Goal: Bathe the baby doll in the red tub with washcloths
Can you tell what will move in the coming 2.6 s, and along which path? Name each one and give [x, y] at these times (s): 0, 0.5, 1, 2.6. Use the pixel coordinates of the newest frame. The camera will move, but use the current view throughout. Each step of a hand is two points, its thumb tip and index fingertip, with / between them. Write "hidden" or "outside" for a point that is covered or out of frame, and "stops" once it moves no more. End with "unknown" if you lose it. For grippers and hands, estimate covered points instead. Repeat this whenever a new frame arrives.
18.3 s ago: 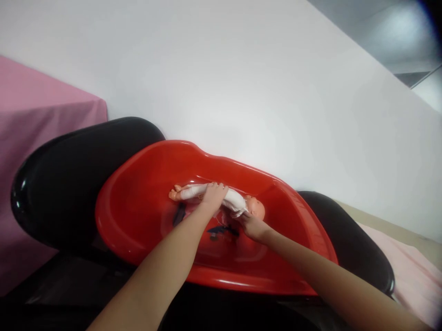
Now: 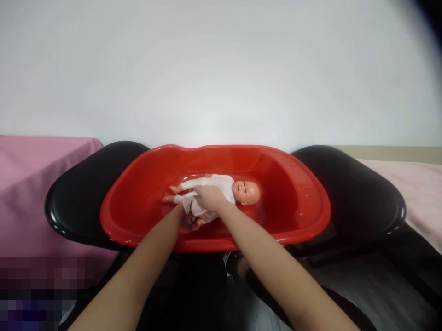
white washcloth: [194, 203] [204, 190] [201, 194] [204, 191]
right hand: [196, 197]/[196, 195] [209, 181]/[209, 179] [206, 201]/[207, 199] [208, 190]/[211, 192]

